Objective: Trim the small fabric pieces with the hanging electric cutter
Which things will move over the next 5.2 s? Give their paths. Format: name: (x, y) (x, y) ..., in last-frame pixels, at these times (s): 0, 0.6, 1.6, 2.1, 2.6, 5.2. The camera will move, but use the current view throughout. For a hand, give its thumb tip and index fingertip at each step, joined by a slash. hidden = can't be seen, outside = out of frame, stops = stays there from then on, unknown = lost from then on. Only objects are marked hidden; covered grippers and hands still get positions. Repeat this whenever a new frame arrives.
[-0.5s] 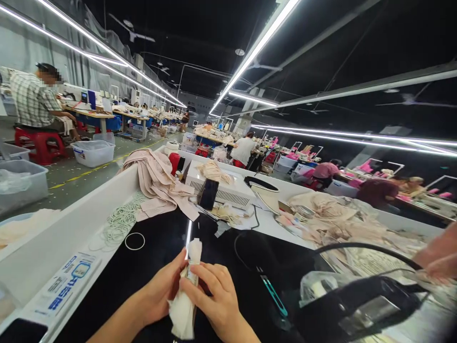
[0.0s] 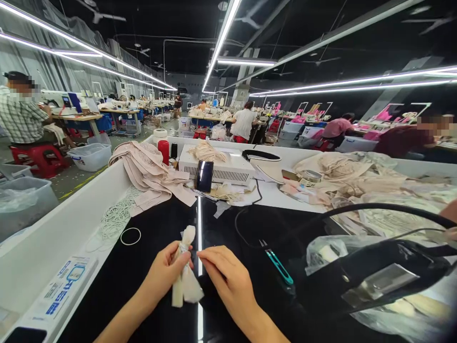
pale rubber band: (185, 247) (189, 246) (189, 248) (190, 253) (194, 254) hidden
left hand: (195, 251)/(193, 251) (190, 252)/(196, 241) (192, 249)/(199, 244) (196, 255)/(201, 250) (201, 261)/(203, 242) unknown
right hand: (206, 259)/(195, 255) (196, 249)/(189, 247) (198, 248)/(191, 250) (202, 248)/(199, 253) (207, 239)/(203, 245) unknown

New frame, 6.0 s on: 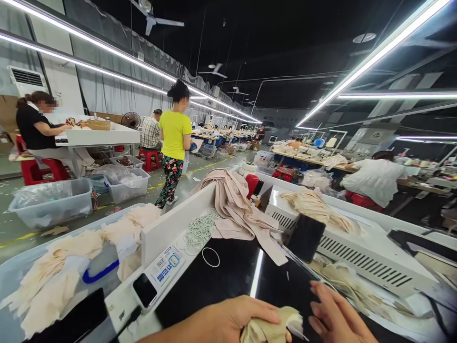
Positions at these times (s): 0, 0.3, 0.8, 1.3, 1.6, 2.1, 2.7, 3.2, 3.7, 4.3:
cream fabric stack: (270, 328) (264, 329) (256, 334) (253, 332) (249, 339) outside outside outside outside outside
left hand: (277, 322)/(287, 320) (275, 310)/(278, 318) (262, 296)/(269, 309) (262, 300)/(270, 307) (265, 307)/(272, 317) (271, 313)/(282, 335) (262, 291)/outside (280, 341)/outside outside outside

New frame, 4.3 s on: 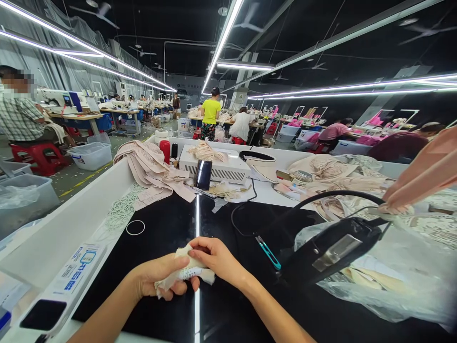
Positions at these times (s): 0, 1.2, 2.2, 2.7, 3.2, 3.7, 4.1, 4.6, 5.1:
cream fabric stack: (184, 269) (190, 257) (305, 318) (350, 246) (316, 342) outside (248, 332) (249, 317) (250, 318)
white fabric piece with label: (187, 273) hidden hidden hidden (185, 255) stops
clear plastic bag of fabric pieces: (368, 274) (368, 274) (368, 274) (408, 268) (419, 269) stops
left hand: (193, 255)/(197, 274) (193, 258)/(196, 233) unknown
right hand: (188, 251)/(185, 255) (202, 251)/(192, 238) (327, 322)/(326, 323) (367, 231)/(360, 228) outside outside (286, 336)/(269, 309) (287, 327)/(278, 308) (279, 326)/(273, 314)

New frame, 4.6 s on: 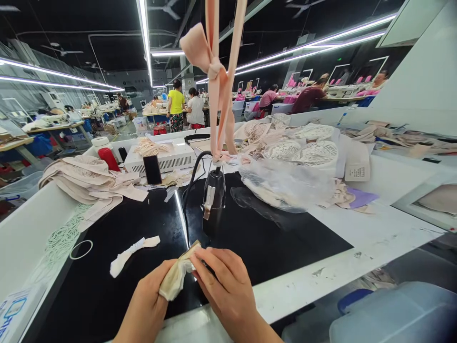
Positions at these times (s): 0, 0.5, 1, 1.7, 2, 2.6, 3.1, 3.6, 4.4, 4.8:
cream fabric stack: (179, 274) (180, 275) (181, 277) (180, 287) (191, 291) (188, 302) (190, 301) (198, 310) (247, 245) (240, 239)
brown cardboard template: (190, 252) (188, 250) (187, 251) (187, 276) (188, 277) (190, 279) (190, 280) (193, 278) (181, 284) (182, 287)
left hand: (177, 274)/(188, 262) (174, 274)/(185, 261) (164, 280)/(181, 260) (184, 281)/(185, 301) (188, 279)/(188, 301) (191, 281)/(195, 310) (192, 278)/(190, 310) (194, 272)/(192, 322) (185, 264)/(187, 304) unknown
right hand: (201, 267)/(192, 257) (192, 269)/(188, 263) (191, 276)/(185, 269) (191, 288)/(192, 292) (189, 316)/(190, 293) (188, 314)/(199, 310) (192, 308)/(200, 306) (190, 301)/(203, 309) (244, 232)/(246, 243) (231, 227)/(241, 240)

